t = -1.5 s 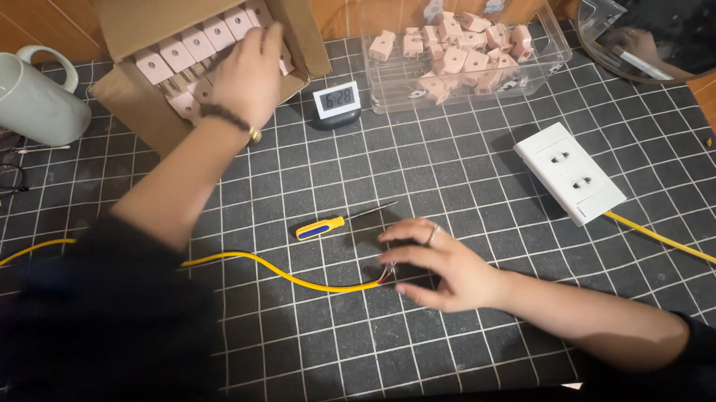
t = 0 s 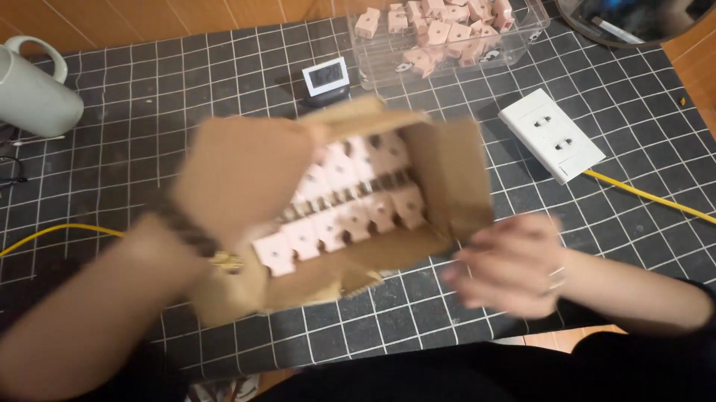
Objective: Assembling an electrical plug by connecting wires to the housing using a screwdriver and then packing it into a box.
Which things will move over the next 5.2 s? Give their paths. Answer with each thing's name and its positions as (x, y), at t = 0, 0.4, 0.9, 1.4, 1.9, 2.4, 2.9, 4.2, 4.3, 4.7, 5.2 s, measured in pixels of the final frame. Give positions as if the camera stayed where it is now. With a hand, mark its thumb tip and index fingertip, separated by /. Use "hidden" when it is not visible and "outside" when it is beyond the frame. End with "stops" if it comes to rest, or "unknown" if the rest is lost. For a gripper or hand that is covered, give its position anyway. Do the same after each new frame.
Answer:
blue cardboard box of plugs: (341, 210) (394, 227) (393, 234) (384, 236) (404, 203) (409, 144) (408, 135) stops
left hand: (312, 169)/(303, 158) (372, 175)/(367, 178) (369, 187)/(368, 167) (273, 243)/(297, 227) (320, 155)/(326, 145) (319, 97)/(307, 59) (309, 181)/(324, 159) (411, 193)/(412, 192) (410, 190)/(412, 190) (412, 175)/(412, 180) (426, 204)/(423, 204)
right hand: (463, 286)/(457, 271) (538, 171)/(496, 142) (470, 192)/(450, 144) (463, 191)/(447, 147) (463, 177)/(459, 118) (470, 108)/(477, 53) (520, 149)/(500, 140) (436, 190)/(434, 182) (436, 189)/(434, 182) (428, 175)/(434, 163) (435, 187)/(439, 176)

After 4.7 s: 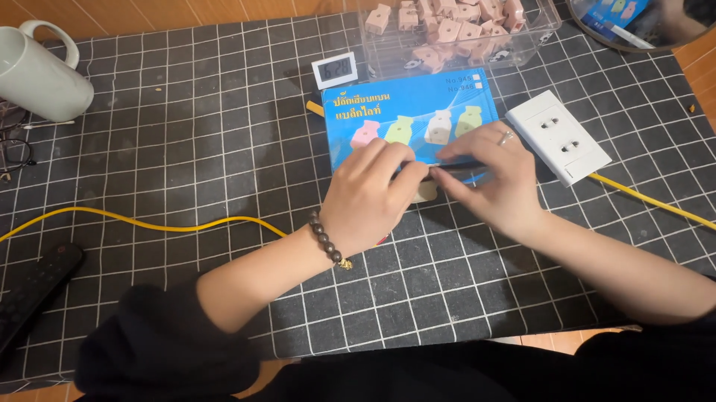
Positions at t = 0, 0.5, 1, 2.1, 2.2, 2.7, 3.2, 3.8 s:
blue cardboard box of plugs: (412, 130) (412, 131) (413, 128) (414, 131) (417, 134) (423, 138) (450, 163) (392, 159)
left hand: (417, 169)/(416, 175) (429, 198)/(427, 198) (408, 174)/(418, 179) (367, 171)/(363, 123) (327, 151)/(329, 120) (336, 169)/(333, 136) (327, 138)/(329, 140) (347, 183)/(346, 139)
right hand: (433, 170)/(439, 158) (439, 182)/(443, 172) (439, 183)/(440, 175) (450, 188)/(457, 98) (459, 190)/(469, 75) (474, 185)/(454, 67) (512, 208)/(493, 88) (438, 202)/(404, 119)

